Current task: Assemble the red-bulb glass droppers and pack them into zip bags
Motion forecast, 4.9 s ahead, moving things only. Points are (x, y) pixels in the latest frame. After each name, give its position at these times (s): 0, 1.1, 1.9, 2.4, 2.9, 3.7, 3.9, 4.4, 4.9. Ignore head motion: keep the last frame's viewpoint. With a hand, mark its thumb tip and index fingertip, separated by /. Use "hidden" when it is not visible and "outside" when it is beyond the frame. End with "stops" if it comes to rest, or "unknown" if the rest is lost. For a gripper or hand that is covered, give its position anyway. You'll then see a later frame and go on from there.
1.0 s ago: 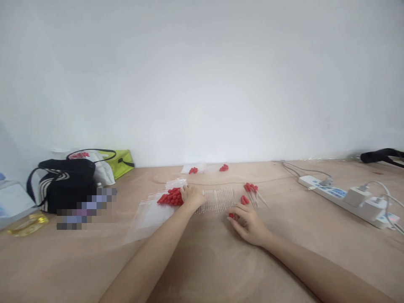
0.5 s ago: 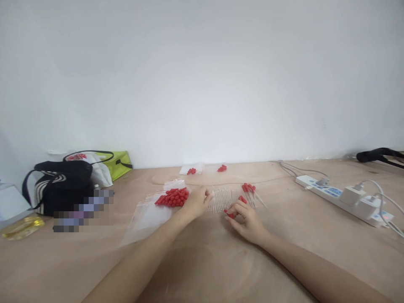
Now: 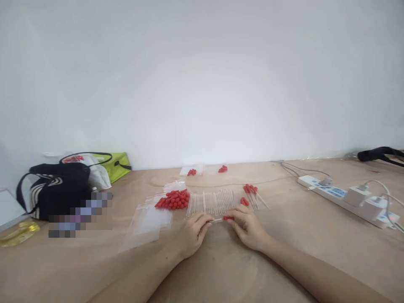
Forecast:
red rubber bulb: (228, 218) (227, 228) (227, 221) (252, 177) (246, 187) hidden hidden hidden hidden
glass dropper tube: (215, 221) (215, 229) (215, 226) (256, 192) hidden hidden hidden hidden hidden
red rubber bulb: (244, 202) (244, 202) (244, 202) (244, 202) (244, 202) (244, 202) (244, 202) (243, 202) (230, 218)
left hand: (209, 223)/(214, 223) (212, 230)/(218, 231) (213, 230)/(217, 228) (212, 226)/(217, 221) (213, 227)/(217, 228) (201, 218)/(202, 218) (199, 205)/(196, 207) (205, 199)/(201, 198) (210, 213)/(209, 216)
right hand: (230, 221)/(222, 220) (224, 232)/(222, 235) (222, 226)/(221, 222) (250, 179)/(249, 177) (243, 187)/(244, 186) (247, 201)/(248, 206) (247, 201)/(250, 205) (246, 198)/(250, 205) (233, 220)/(232, 217)

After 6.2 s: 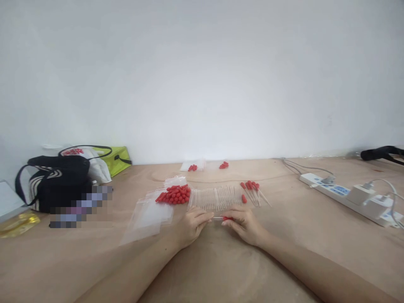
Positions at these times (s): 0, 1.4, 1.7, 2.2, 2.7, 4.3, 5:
red rubber bulb: (227, 219) (228, 211) (249, 172) (249, 183) (244, 186) hidden hidden
glass dropper tube: (216, 219) (216, 215) (235, 183) (252, 195) hidden hidden hidden
red rubber bulb: (244, 199) (244, 199) (244, 199) (244, 199) (244, 199) (233, 221) (225, 211)
left hand: (209, 219)/(216, 218) (212, 222)/(219, 216) (204, 213)/(205, 198) (204, 216)/(207, 210) (204, 217)/(207, 213) (221, 190)/(220, 190) (206, 219)/(208, 223)
right hand: (224, 222)/(219, 222) (222, 215)/(224, 214) (245, 169)/(245, 170) (244, 176)/(246, 181) (242, 180)/(244, 179) (237, 224)/(243, 228) (226, 215)/(222, 213)

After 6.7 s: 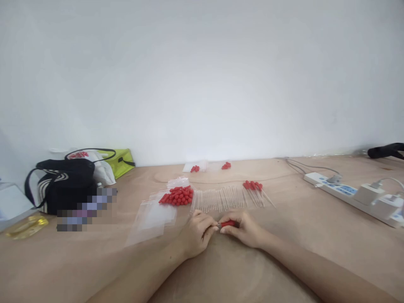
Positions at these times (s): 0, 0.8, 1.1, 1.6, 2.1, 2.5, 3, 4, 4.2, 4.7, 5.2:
red rubber bulb: (228, 224) (259, 177) (256, 183) hidden hidden hidden hidden hidden hidden hidden hidden
glass dropper tube: (218, 226) (264, 193) hidden hidden hidden hidden hidden hidden hidden hidden hidden
red rubber bulb: hidden hidden hidden hidden hidden hidden (187, 186) (209, 219) (209, 218) (211, 227) (211, 232)
glass dropper tube: hidden hidden hidden hidden hidden hidden hidden (224, 218) (223, 219) (223, 225) (223, 230)
left hand: (216, 227)/(218, 232) (216, 222)/(220, 230) (215, 222)/(220, 231) (216, 225)/(216, 232) (185, 189)/(184, 188) (186, 187)/(185, 190) (187, 180)/(188, 184) (210, 220)/(212, 223) (211, 221)/(214, 224) (214, 226)/(218, 233) (216, 233)/(219, 236)
right hand: (221, 230)/(220, 228) (254, 176)/(255, 176) (252, 181)/(254, 179) (245, 188)/(249, 193) (245, 195)/(244, 192) (243, 195)/(243, 192) (242, 190)/(244, 194) (233, 221)/(228, 224) (232, 222)/(227, 225) (231, 225)/(224, 227) (231, 228)/(228, 235)

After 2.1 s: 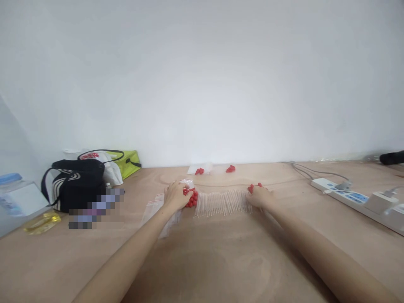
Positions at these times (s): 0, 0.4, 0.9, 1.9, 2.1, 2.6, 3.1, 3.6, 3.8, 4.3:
red rubber bulb: hidden hidden (193, 188) (215, 221) (215, 221) (217, 229) (216, 235) (216, 228) (230, 200) (255, 186)
glass dropper tube: hidden hidden hidden (229, 221) (228, 222) (228, 228) (228, 233) (225, 228) (242, 208) hidden
left hand: (190, 191)/(189, 190) (191, 188)/(190, 192) (193, 182)/(194, 186) (216, 223)/(218, 226) (217, 223)/(219, 227) (220, 229)/(223, 236) (221, 236)/(224, 239) (218, 229)/(223, 229) (213, 227)/(218, 209) (215, 230)/(219, 229)
right hand: (250, 198)/(249, 196) (247, 199)/(247, 196) (247, 194)/(249, 198) (238, 224)/(233, 227) (237, 225)/(232, 229) (236, 228)/(229, 230) (236, 232)/(233, 238) (231, 230)/(231, 234) (248, 210)/(246, 214) (260, 192)/(262, 194)

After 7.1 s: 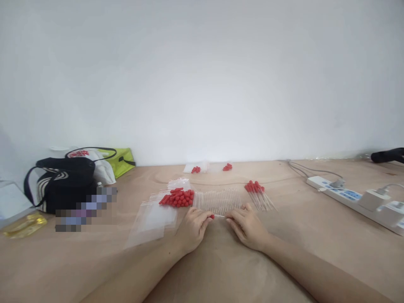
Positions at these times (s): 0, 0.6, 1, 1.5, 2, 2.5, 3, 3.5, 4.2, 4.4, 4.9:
red rubber bulb: (211, 217) (213, 223) (215, 224) (215, 227) (216, 222) (244, 187) (240, 188) stops
glass dropper tube: (223, 217) (222, 221) (223, 224) (221, 225) (222, 220) hidden hidden hidden hidden (243, 200) (243, 200)
red rubber bulb: hidden hidden hidden hidden hidden hidden hidden hidden (178, 184) (203, 206) (213, 230)
left hand: (210, 218)/(216, 219) (213, 223)/(216, 227) (214, 227)/(215, 230) (214, 227)/(215, 231) (213, 223)/(216, 218) (209, 223)/(214, 216) (210, 223)/(213, 222) (179, 188)/(178, 189) (177, 184)/(175, 187) (195, 204)/(194, 208) (215, 233)/(217, 229)
right hand: (230, 220)/(226, 222) (229, 221)/(223, 224) (229, 222)/(225, 227) (225, 224)/(223, 230) (228, 222)/(228, 225) (247, 193)/(247, 195) (242, 196)/(242, 195) (239, 196)/(241, 194) (242, 190)/(244, 197) (245, 194)/(245, 198) (237, 219)/(231, 219)

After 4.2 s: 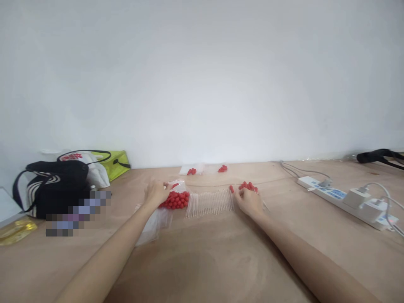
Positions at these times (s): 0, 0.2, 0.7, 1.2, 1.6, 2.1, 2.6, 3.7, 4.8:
red rubber bulb: (174, 186) (198, 207) (208, 231) (205, 221) (205, 222) (208, 230) (206, 238) (239, 187) hidden
glass dropper tube: hidden hidden (224, 215) (220, 220) (219, 222) (218, 228) (219, 234) hidden hidden
left hand: (172, 186)/(170, 190) (190, 205)/(190, 210) (210, 233)/(212, 230) (206, 223)/(207, 226) (208, 224)/(212, 224) (209, 230)/(213, 235) (212, 239)/(214, 243) (205, 232)/(209, 231) (192, 210)/(189, 215)
right hand: (236, 191)/(238, 198) (239, 195)/(239, 199) (231, 219)/(225, 219) (227, 225)/(225, 227) (226, 226)/(222, 228) (226, 226)/(218, 227) (225, 233)/(221, 239) (240, 191)/(242, 195) (235, 196)/(235, 196)

